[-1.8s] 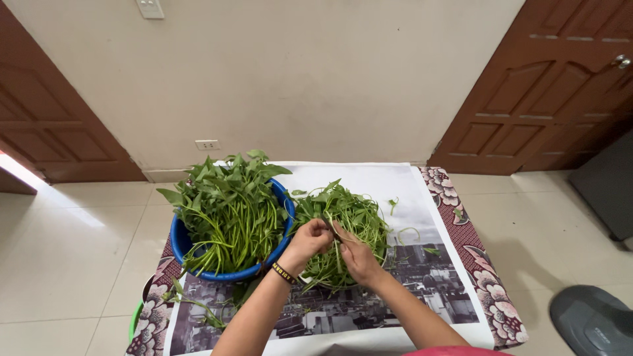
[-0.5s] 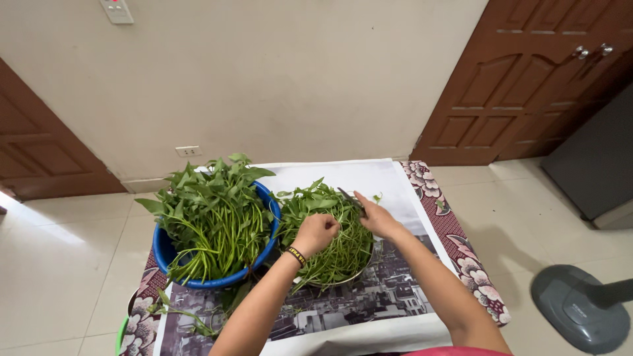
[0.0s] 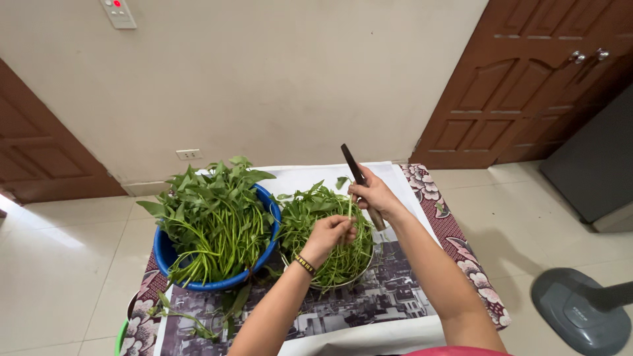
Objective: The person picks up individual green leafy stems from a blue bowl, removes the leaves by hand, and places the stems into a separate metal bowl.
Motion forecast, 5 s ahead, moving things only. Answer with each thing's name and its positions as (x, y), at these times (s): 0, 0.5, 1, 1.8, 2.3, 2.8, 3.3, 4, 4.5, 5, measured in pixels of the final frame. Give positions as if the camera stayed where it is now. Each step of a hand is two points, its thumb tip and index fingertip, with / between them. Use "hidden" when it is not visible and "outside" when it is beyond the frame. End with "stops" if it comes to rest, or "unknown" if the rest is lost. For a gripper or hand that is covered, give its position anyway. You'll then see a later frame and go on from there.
dark-bladed knife: (362, 186) (360, 191) (368, 189) (340, 232) (347, 228) (346, 231) (347, 231) (341, 234) (364, 224) (352, 222)
green leafy stem: (350, 207) (338, 213) (341, 210) (332, 204) (337, 216) (332, 223) (324, 210) (334, 229) hidden hidden
left hand: (349, 222)/(356, 222) (333, 237)/(340, 233) (340, 230)/(340, 234) (331, 219)/(334, 215) (338, 232)/(338, 213) (329, 222)/(336, 211) (323, 210)/(326, 208) (334, 236)/(330, 204) (311, 229)/(310, 225) (211, 256)/(193, 264)
right hand: (350, 188)/(352, 164) (348, 190)/(352, 172) (357, 187)/(360, 171) (345, 238)/(340, 214) (350, 229)/(343, 206) (343, 218)/(339, 213) (343, 234)/(343, 209) (341, 224)/(335, 208) (364, 211)/(355, 200) (348, 209)/(338, 201)

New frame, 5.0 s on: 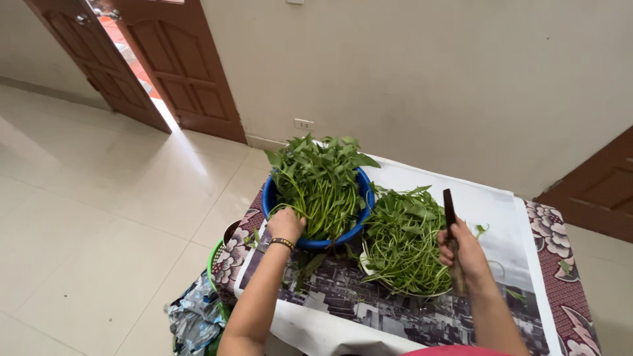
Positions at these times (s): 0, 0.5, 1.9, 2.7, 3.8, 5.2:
dark-bladed knife: (453, 240) (442, 244) (355, 240) (368, 252) (422, 244) (419, 233)
green leafy stem: hidden (295, 189) (353, 230) (367, 204) (420, 232) (415, 235)
left hand: (305, 219)/(290, 219) (302, 207)/(290, 206) (340, 240)/(342, 240) (360, 225)/(363, 225) (411, 253)/(416, 225) (406, 245)/(411, 223)
right hand: (453, 226)/(444, 214) (442, 231)/(435, 216) (354, 241)/(350, 220) (372, 264)/(372, 232) (424, 241)/(423, 225) (420, 233)/(418, 218)

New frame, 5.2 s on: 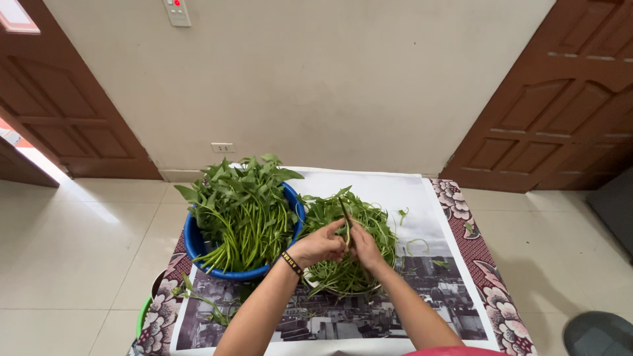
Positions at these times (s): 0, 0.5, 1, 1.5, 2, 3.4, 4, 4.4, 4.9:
dark-bladed knife: (352, 229) (367, 225) (349, 237) (347, 236) (353, 225) (377, 230) (366, 223) (265, 281) (235, 288)
green leafy stem: (348, 232) (343, 217) (345, 213) (341, 210) (349, 221) hidden hidden hidden hidden
green stem with sparse leaves: (201, 300) (201, 300) (201, 300) (201, 300) (201, 300) (191, 292) (163, 267) (190, 279) (171, 325)
left hand: (342, 245)/(342, 222) (341, 226)/(345, 223) (343, 223)/(345, 220) (342, 214)/(344, 217) (349, 229)/(350, 213) (212, 300)/(203, 302) (180, 276)/(180, 276) (204, 287)/(205, 285) (182, 313)/(186, 308)
right hand: (352, 229)/(348, 215) (367, 228)/(368, 210) (352, 241)/(350, 220) (351, 244)/(348, 217) (357, 224)/(352, 207) (357, 218)/(358, 193) (362, 219)/(359, 198) (259, 281)/(245, 265) (216, 273)/(227, 287)

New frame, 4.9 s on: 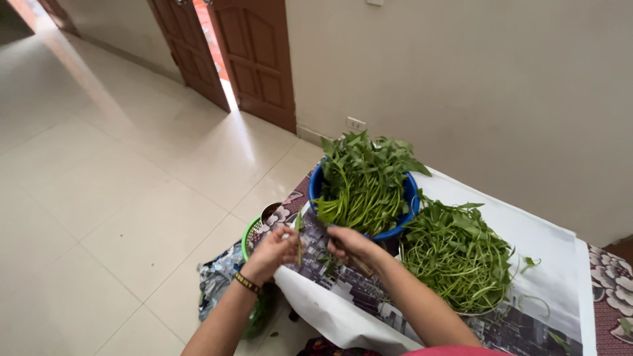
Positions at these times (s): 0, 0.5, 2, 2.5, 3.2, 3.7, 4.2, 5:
dark-bladed knife: (339, 245) (370, 250) (458, 274) (461, 268) (481, 275) (496, 276) (451, 268) (452, 277)
green stem with sparse leaves: (299, 242) (359, 207) (459, 231) (469, 244) (466, 250) hidden hidden hidden
green leafy stem: hidden hidden hidden hidden hidden (343, 185) (421, 218) (448, 247)
left hand: (299, 241)/(301, 239) (354, 216)/(352, 209) (444, 247)/(447, 246) (453, 251)/(458, 251) (451, 257)/(460, 242) (346, 201)/(338, 197) (426, 237)/(426, 239) (446, 244)/(447, 245)
right hand: (330, 225)/(332, 242) (373, 261)/(368, 234) (462, 271)/(467, 256) (464, 271)/(469, 247) (486, 257)/(474, 252) (501, 257)/(491, 252) (460, 256)/(441, 242) (454, 291)/(456, 261)

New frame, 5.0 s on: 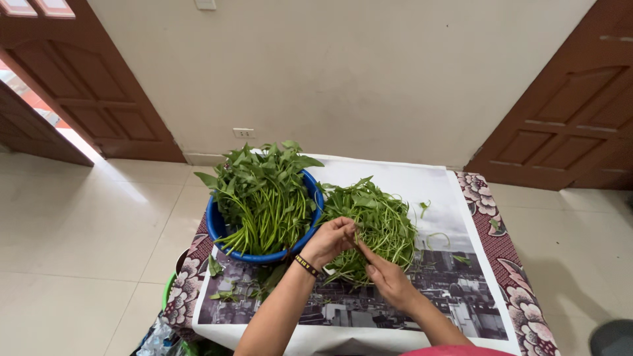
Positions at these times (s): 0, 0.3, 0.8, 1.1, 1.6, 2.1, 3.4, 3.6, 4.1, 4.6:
dark-bladed knife: (364, 255) (363, 254) (360, 245) (365, 246) (373, 243) (383, 259) (377, 241) (381, 237) (389, 232) (403, 226)
green leafy stem: (354, 227) (354, 226) (353, 221) (357, 236) (355, 237) (354, 209) (367, 218) (373, 222) (381, 237) hidden
left hand: (352, 225)/(353, 226) (355, 224)/(355, 227) (354, 238)/(359, 230) (357, 251)/(355, 225) (353, 248)/(353, 230) (351, 208)/(352, 211) (373, 224)/(373, 227) (371, 233)/(373, 220) (376, 253)/(379, 220) (266, 219)/(266, 219)
right hand: (370, 268)/(362, 239) (369, 266)/(363, 237) (366, 256)/(360, 226) (367, 246)/(362, 223) (371, 240)/(368, 223) (384, 251)/(378, 229) (379, 248)/(377, 220) (383, 242)/(382, 215) (387, 224)/(383, 208) (394, 231)/(394, 206)

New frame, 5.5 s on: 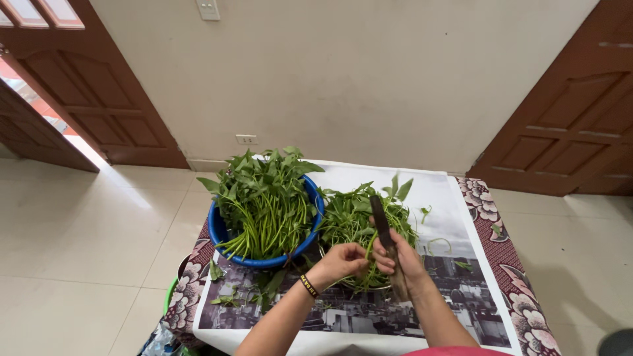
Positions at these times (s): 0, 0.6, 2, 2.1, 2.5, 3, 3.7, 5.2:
dark-bladed knife: (390, 247) (371, 277) (373, 249) (373, 246) (376, 238) (376, 229) (381, 261) (377, 228)
long green leafy stem: (377, 229) (366, 222) (365, 239) (365, 239) (367, 241) (365, 236) (364, 209) (364, 223)
left hand: (366, 261)/(367, 260) (357, 234)/(364, 235) (361, 273)/(362, 238) (361, 273)/(361, 238) (358, 279)/(365, 243) (351, 271)/(363, 244) (358, 224)/(362, 221) (355, 257)/(370, 215)
right hand: (391, 232)/(372, 223) (377, 288)/(368, 255) (374, 252)/(369, 228) (374, 249)/(370, 226) (374, 237)/(371, 219) (377, 223)/(374, 234) (384, 249)/(373, 249) (376, 222)/(373, 208)

